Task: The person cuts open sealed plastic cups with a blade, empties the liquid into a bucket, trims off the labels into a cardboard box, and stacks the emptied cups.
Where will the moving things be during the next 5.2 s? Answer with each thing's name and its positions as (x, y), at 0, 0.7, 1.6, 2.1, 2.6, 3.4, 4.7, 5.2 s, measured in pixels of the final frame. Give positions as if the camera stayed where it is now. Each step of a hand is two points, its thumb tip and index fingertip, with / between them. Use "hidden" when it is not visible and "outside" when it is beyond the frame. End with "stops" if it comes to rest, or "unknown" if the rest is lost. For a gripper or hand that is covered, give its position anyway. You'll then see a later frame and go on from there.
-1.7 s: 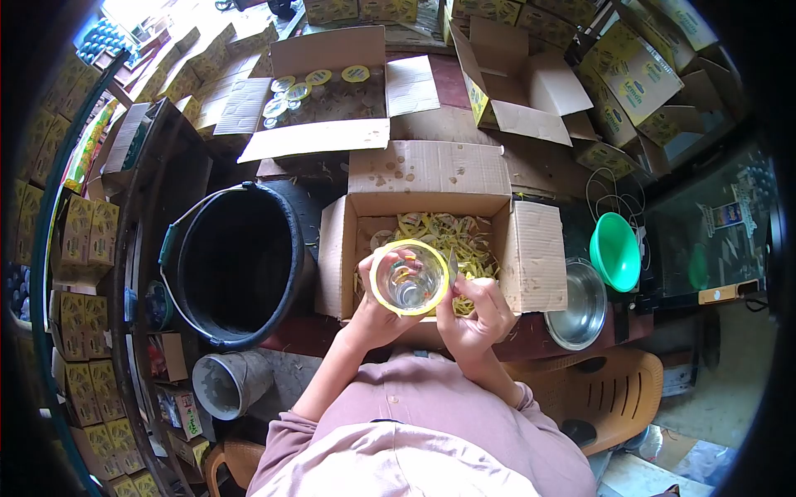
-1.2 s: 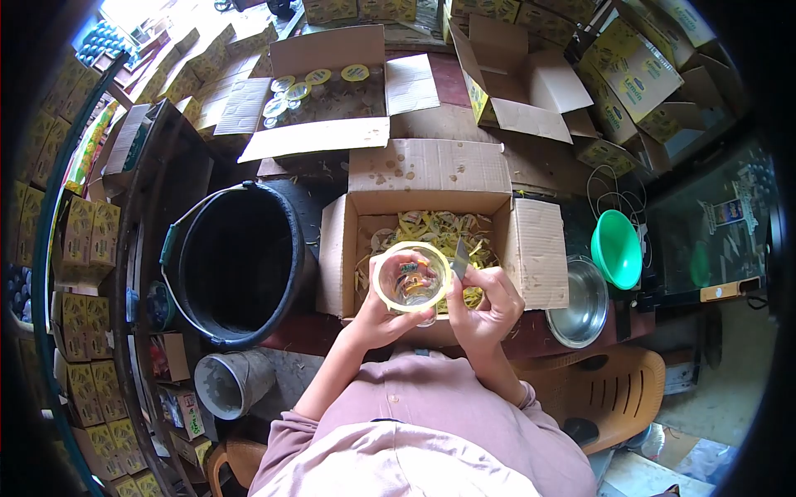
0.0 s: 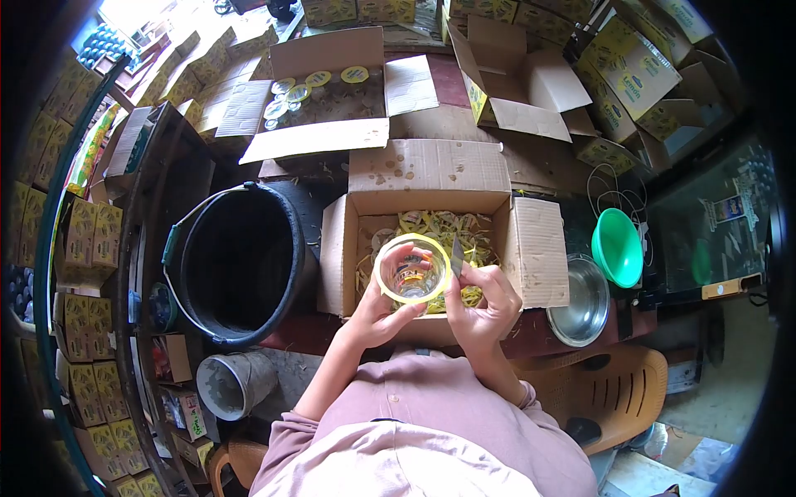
left hand: (426, 307)/(411, 246) (419, 309)/(412, 252) (418, 309)/(414, 256) (432, 316)/(423, 262) (412, 320)/(422, 268) (409, 318)/(415, 267) (424, 298)/(406, 248) (423, 316)/(422, 267)

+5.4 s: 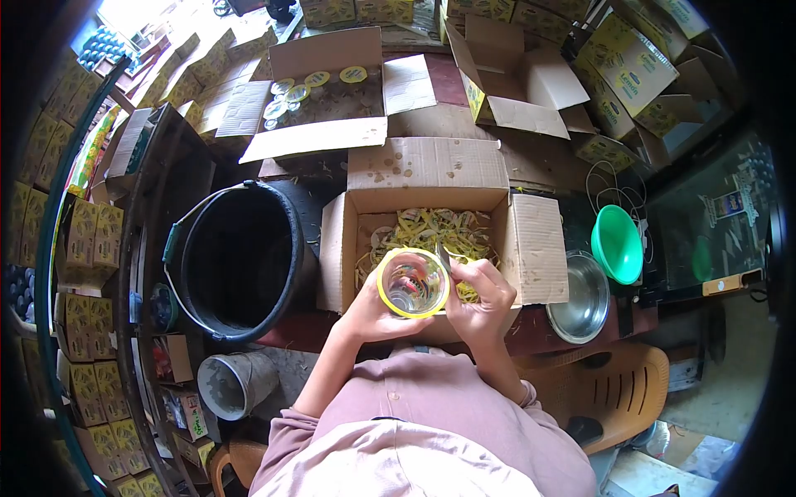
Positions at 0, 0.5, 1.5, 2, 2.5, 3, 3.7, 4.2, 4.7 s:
open clear plastic cup with yellow rim: (413, 283) (409, 275) (409, 273) (406, 268) (408, 273) (414, 281) (395, 279) (404, 274) (371, 263)
flat metal blade: (443, 258) (452, 258) (446, 256) (445, 261) (447, 261) (462, 253) (467, 245) (520, 292) (522, 294)
left hand: (426, 316)/(423, 264) (424, 307)/(398, 252) (414, 305)/(411, 251) (419, 304)/(404, 243) (423, 306)/(409, 249) (427, 312)/(420, 255) (413, 314)/(407, 254) (400, 274)/(400, 234) (346, 251)/(357, 221)
right hand: (448, 276)/(450, 262) (450, 277)/(454, 264) (450, 276)/(452, 262) (444, 280)/(448, 264) (446, 279)/(450, 264) (458, 269)/(464, 253) (470, 261)/(480, 235) (516, 292)/(533, 276) (518, 296)/(540, 278)

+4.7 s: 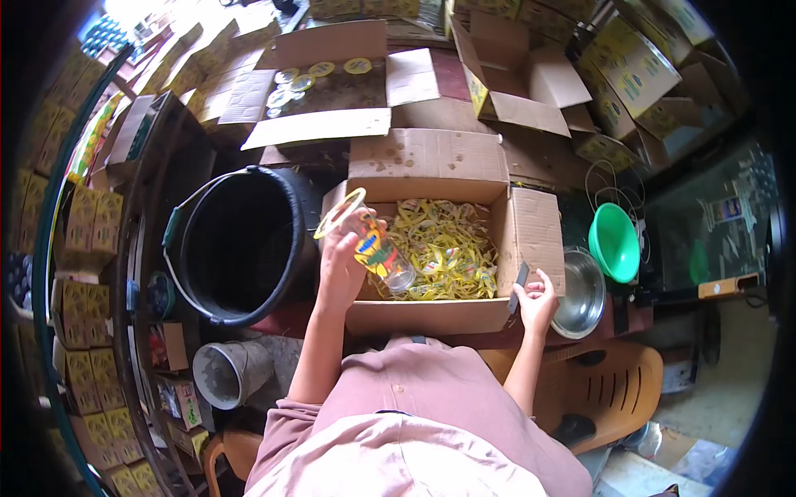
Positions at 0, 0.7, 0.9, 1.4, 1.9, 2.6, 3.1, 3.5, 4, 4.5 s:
open clear plastic cup with yellow rim: (372, 247) (249, 247) (236, 255) (249, 216) (268, 192) (441, 122) stops
lemon drink cup with yellow lid: (357, 68) (357, 68) (357, 68) (357, 68) (357, 68) (357, 68) (357, 68) (357, 68) (356, 70) (321, 52)
left hand: (348, 234)/(359, 206) (224, 253)/(240, 237) (219, 255)/(236, 239) (232, 245)/(268, 236) (206, 213)/(209, 203) (225, 217)/(209, 200) (230, 220)/(217, 198) (224, 221)/(207, 196) (219, 220)/(203, 202) (218, 220)/(201, 199)
right hand: (515, 288)/(537, 271) (258, 300)/(258, 229) (247, 279)/(235, 236) (276, 235)/(276, 198) (296, 202)/(301, 173) (447, 122)/(457, 111) (439, 74)/(440, 63) (385, 107)/(381, 100) (355, 82)/(356, 58) (317, 24)/(317, 32)

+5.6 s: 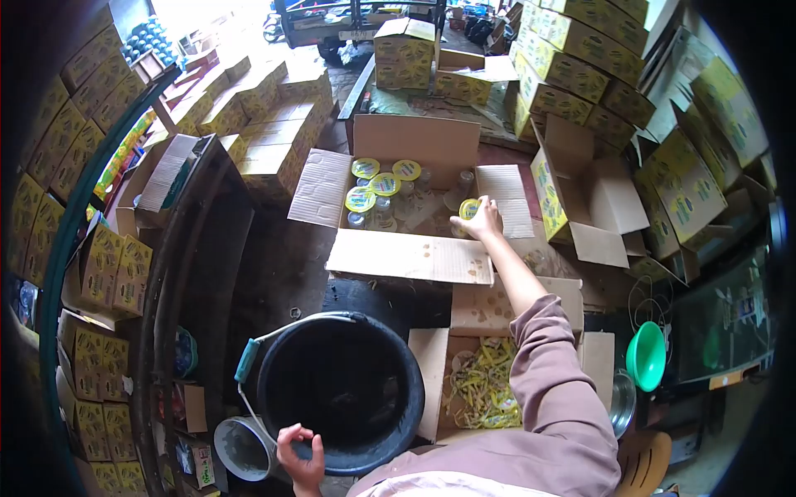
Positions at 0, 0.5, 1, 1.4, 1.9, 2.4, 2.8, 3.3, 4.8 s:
flat metal blade: (577, 419) (577, 419) (577, 419) (577, 419) (577, 419) (577, 419) (577, 419) (578, 416) (373, 449)
lemon drink cup with yellow lid: (470, 212) (426, 229) hidden hidden hidden hidden hidden hidden hidden
lemon drink cup with yellow lid: hidden (406, 198) (406, 198) (407, 205) (433, 227) (402, 453) (393, 475) (333, 401) (338, 389)
left hand: (316, 438)/(299, 427) (315, 438)/(302, 428) (318, 437)/(306, 429) (315, 436)/(304, 429) (319, 438)/(303, 429) (361, 446)/(389, 427) (343, 481)/(373, 439) (357, 408)/(337, 380) (359, 399)/(324, 373)
right hand: (453, 222)/(483, 200) (397, 197)/(414, 183) (408, 200)/(423, 186) (402, 200)/(413, 191) (458, 241)/(471, 223) (450, 496)/(477, 474) (580, 425)/(580, 423) (572, 420)/(576, 417) (407, 425)/(397, 418)

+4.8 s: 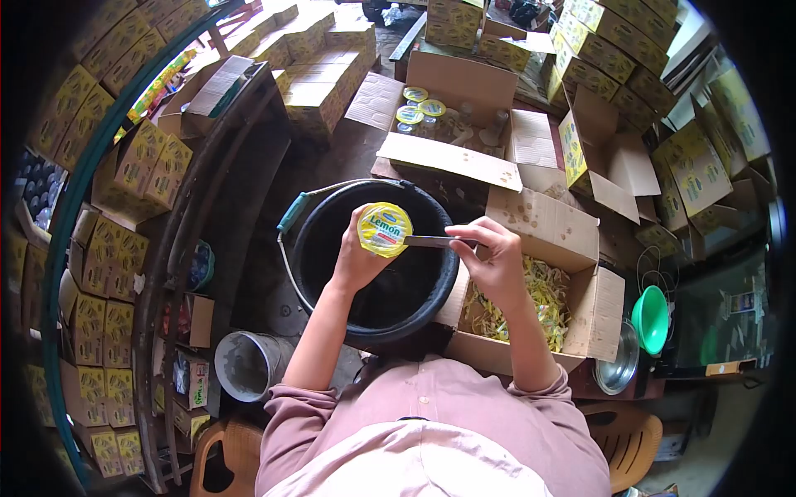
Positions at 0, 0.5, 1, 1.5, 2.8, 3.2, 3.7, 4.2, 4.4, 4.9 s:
flat metal blade: (430, 241) (387, 221) (384, 221) (384, 224) (381, 215) (381, 218) (379, 230) (387, 246) (403, 258) (486, 313)
lemon drink cup with yellow lid: (384, 231) (384, 231) (384, 230) (385, 231) (379, 225) (380, 226) (380, 225) (382, 227) (380, 226) (357, 245)
right hand: (455, 246)/(449, 231) (422, 232)/(421, 223) (424, 237)/(410, 230) (427, 241)/(408, 234) (409, 234)/(401, 223) (411, 236)/(403, 225) (410, 246)/(401, 239) (417, 263)/(409, 254) (433, 271)/(423, 261) (495, 311)/(497, 298)

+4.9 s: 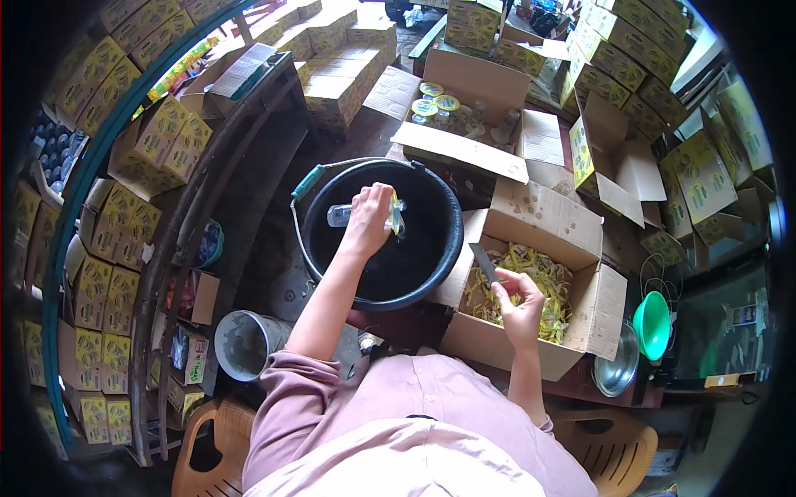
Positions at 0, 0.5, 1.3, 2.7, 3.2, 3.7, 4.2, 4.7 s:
flat metal blade: (485, 265) (498, 286) (498, 274) (511, 262) (517, 258) (504, 253) (431, 226) (423, 218)
lemon drink cup with yellow lid: (367, 216) (354, 226) (345, 265) (364, 257) (362, 252) (376, 231) (391, 237) (390, 227)
left hand: (386, 222)/(391, 194) (380, 237)/(388, 218) (351, 281)/(349, 267) (379, 274)/(375, 237) (381, 262)/(379, 224) (393, 228)/(379, 206) (408, 250)/(378, 218) (407, 243)/(377, 210)
right hand: (495, 286)/(498, 272) (506, 306)/(510, 296) (506, 294)/(509, 284) (521, 284)/(525, 273) (525, 283)/(525, 274) (500, 274)/(504, 260) (466, 232)/(456, 224) (453, 220)/(441, 214)

